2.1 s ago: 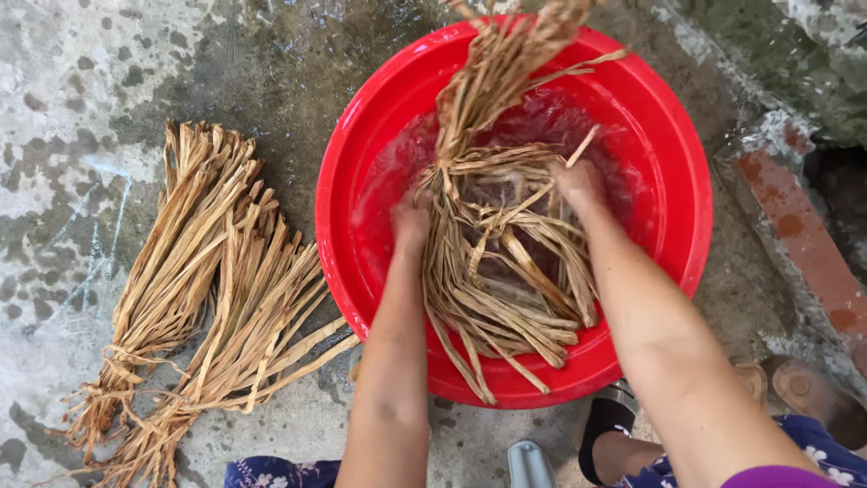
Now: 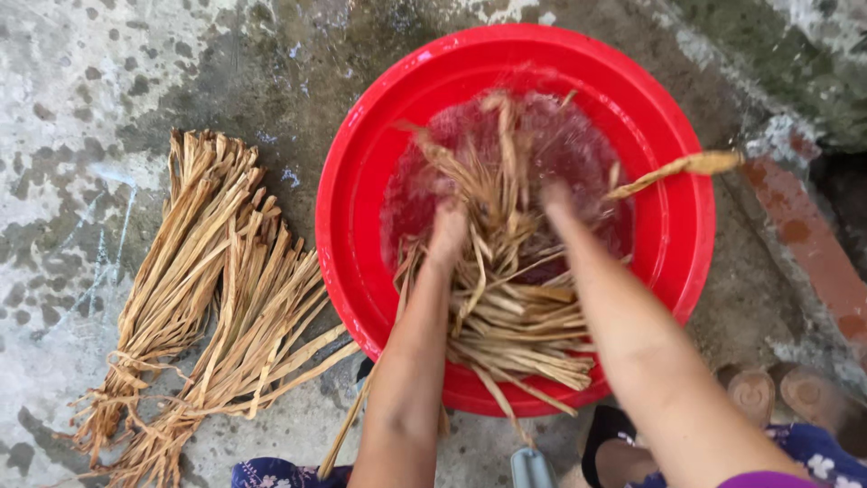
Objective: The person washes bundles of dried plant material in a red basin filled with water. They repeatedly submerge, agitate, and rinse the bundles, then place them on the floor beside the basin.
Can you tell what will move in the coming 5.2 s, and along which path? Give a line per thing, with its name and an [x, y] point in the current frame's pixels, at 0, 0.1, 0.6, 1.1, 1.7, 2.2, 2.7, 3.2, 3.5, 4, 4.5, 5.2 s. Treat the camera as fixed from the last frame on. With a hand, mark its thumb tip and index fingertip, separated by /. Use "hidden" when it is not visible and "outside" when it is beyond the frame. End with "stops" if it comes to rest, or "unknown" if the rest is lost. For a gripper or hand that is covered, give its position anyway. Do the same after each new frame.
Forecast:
tied bundle of dried stalks: [499, 278] [498, 275] [477, 275] [485, 274] [487, 276] [446, 205] [474, 210] [436, 214] [496, 197] [450, 187] [501, 191] [507, 214]
left hand: [459, 196]/[464, 199] [440, 194]/[451, 199] [455, 209]/[466, 202] [438, 195]/[434, 191] [466, 184]/[466, 194] [413, 180]/[377, 145] [437, 215]/[428, 202] [431, 205]/[457, 197] [468, 192]/[470, 193] [461, 215]/[468, 209] [436, 215]/[430, 214] [502, 267]/[484, 234]
right hand: [538, 169]/[532, 172] [558, 176]/[552, 184] [428, 218]/[439, 196] [527, 177]/[535, 182] [486, 153]/[480, 163] [511, 201]/[504, 175] [508, 214]/[519, 193] [418, 261]/[435, 224] [528, 164]/[535, 150] [432, 258]/[458, 216] [554, 207]/[577, 189] [494, 203]/[516, 169]

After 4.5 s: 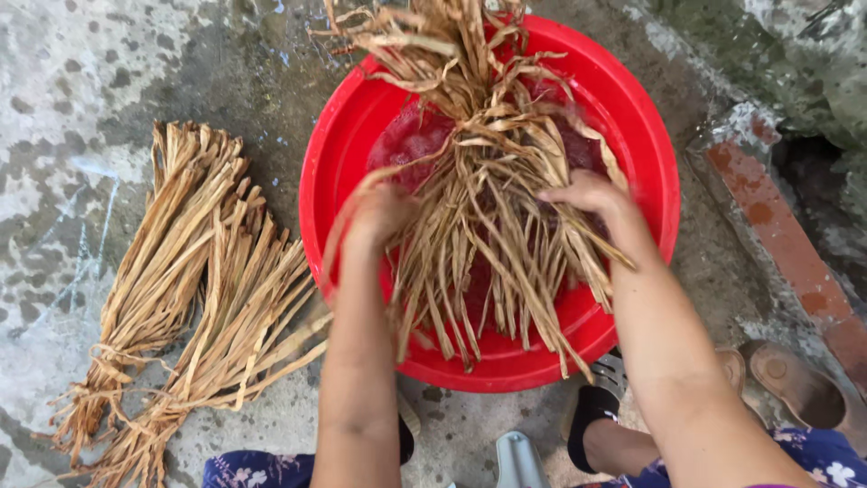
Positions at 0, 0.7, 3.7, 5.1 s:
tied bundle of dried stalks: [485, 176] [494, 204] [845, 169] [780, 209]
tied bundle of dried stalks: [228, 336] [228, 336] [228, 336] [250, 348]
left hand: [423, 200]/[416, 199] [489, 255]/[471, 224] [39, 202]/[27, 167] [221, 376]/[209, 364]
right hand: [536, 191]/[559, 175] [480, 191]/[501, 158] outside [483, 259]/[475, 245]

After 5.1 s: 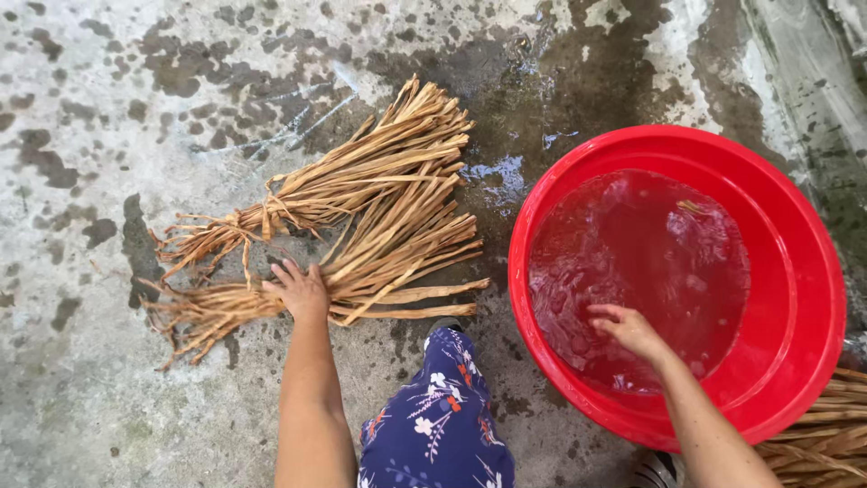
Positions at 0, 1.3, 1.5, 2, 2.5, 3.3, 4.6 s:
tied bundle of dried stalks: [345, 278] [637, 209] [628, 279] [591, 321] [593, 317] [584, 331] [575, 325]
left hand: [315, 284]/[310, 269] [720, 187]/[750, 97] [634, 303]/[639, 233] [586, 358]/[579, 345] [595, 241]/[584, 253] [584, 249]/[577, 258] [565, 250]/[557, 249]
right hand: [595, 324]/[589, 310] [841, 318]/[818, 293] [764, 304]/[755, 297] [606, 291]/[653, 273] [668, 277]/[668, 287] [678, 269]/[680, 273] [616, 265]/[608, 274]

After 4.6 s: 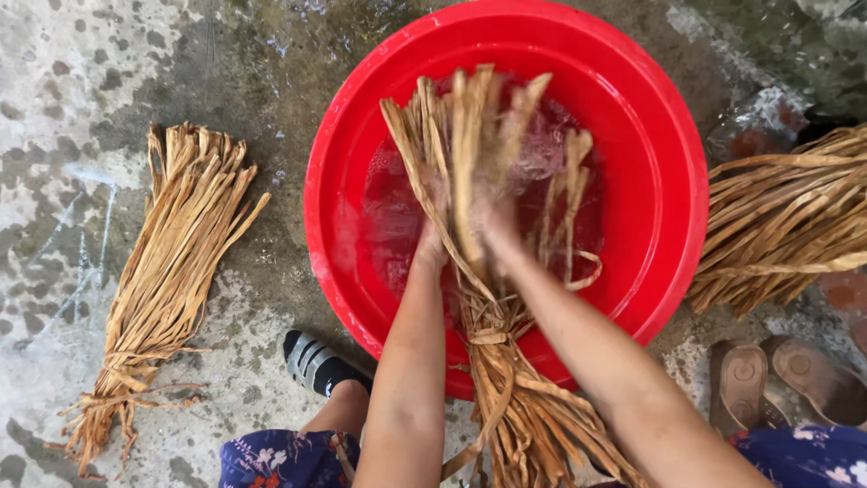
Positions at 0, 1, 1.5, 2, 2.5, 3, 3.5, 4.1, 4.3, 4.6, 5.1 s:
tied bundle of dried stalks: [485, 264] [520, 256] [518, 190] [494, 189] [485, 211] [499, 221] [501, 233] [511, 238] [497, 238] [508, 225] [502, 218]
left hand: [436, 196]/[435, 192] [479, 301]/[525, 264] [514, 256]/[507, 239] [479, 210]/[469, 193] [435, 177]/[458, 173] [443, 199]/[440, 191] [465, 191]/[476, 191] [463, 198]/[476, 213] [437, 202]/[464, 203] [481, 187]/[475, 183] [495, 265]/[486, 237]
right hand: [474, 199]/[474, 210] [553, 174]/[558, 141] [579, 146]/[579, 122] [495, 189]/[523, 145] [443, 200]/[458, 188] [532, 178]/[533, 175] [423, 201]/[431, 202] [478, 186]/[499, 162] [416, 225]/[432, 209] [517, 155]/[513, 181] [491, 227]/[508, 187]

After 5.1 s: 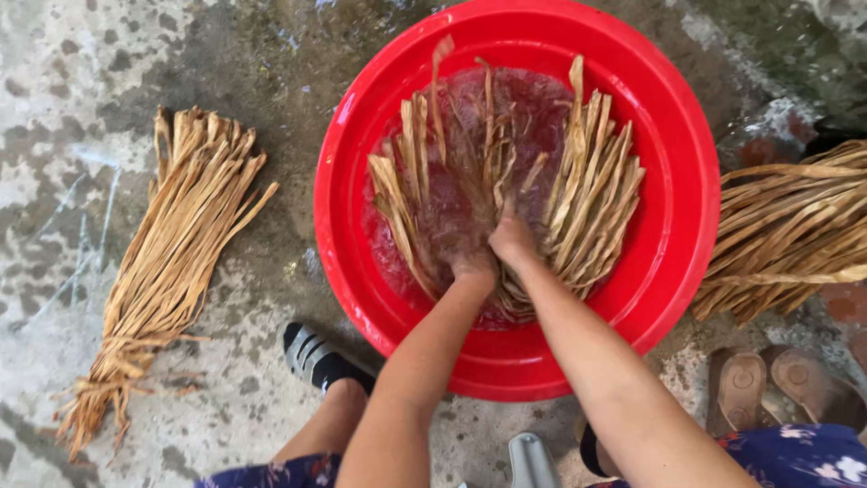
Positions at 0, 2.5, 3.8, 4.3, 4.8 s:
tied bundle of dried stalks: [504, 224] outside [835, 296] stops
tied bundle of dried stalks: [169, 258] [169, 258] [167, 274] [199, 299] [22, 281]
left hand: [497, 270]/[489, 242] [629, 193]/[616, 113] [183, 287]/[121, 283] [210, 298]/[192, 297] outside
right hand: [495, 232]/[512, 193] outside [687, 179]/[676, 137] [514, 220]/[505, 192] [489, 248]/[470, 215]

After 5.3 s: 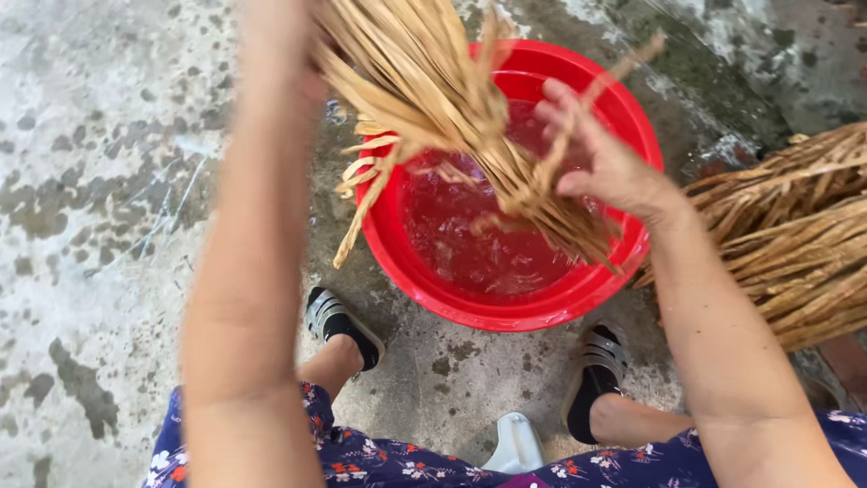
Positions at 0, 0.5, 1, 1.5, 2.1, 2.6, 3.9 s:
tied bundle of dried stalks: [440, 108] [474, 166] [495, 212] [518, 202] [471, 201] [478, 213] [473, 215]
left hand: outside [487, 165]/[459, 131] [499, 244]/[476, 222] [514, 220]/[511, 180] [511, 190]/[484, 193] [491, 184]/[496, 201] [496, 192]/[503, 202]
right hand: [545, 194]/[548, 97] [545, 244]/[533, 190] [559, 247]/[567, 238] [564, 203]/[549, 199] [534, 141]/[547, 134] [536, 193]/[543, 188] [506, 177]/[503, 172]

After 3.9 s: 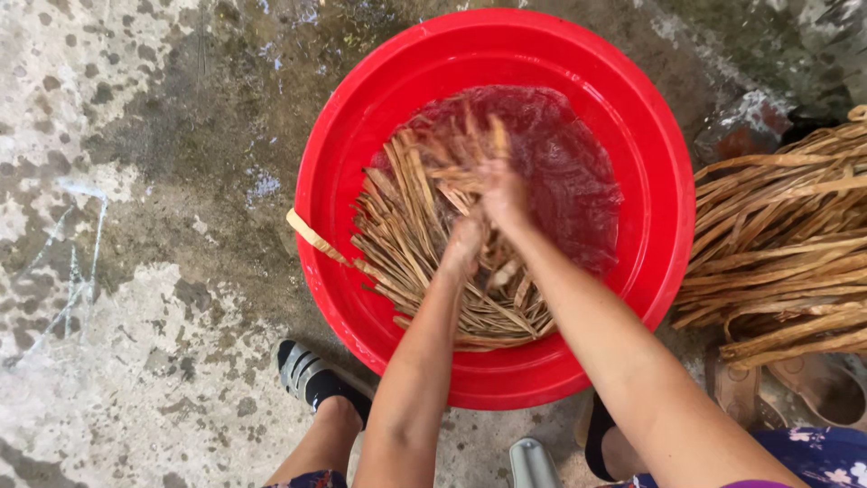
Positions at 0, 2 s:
tied bundle of dried stalks: [454, 244] [482, 162]
left hand: [477, 204]/[485, 210] [473, 249]/[460, 232]
right hand: [487, 182]/[482, 174] [616, 55]/outside

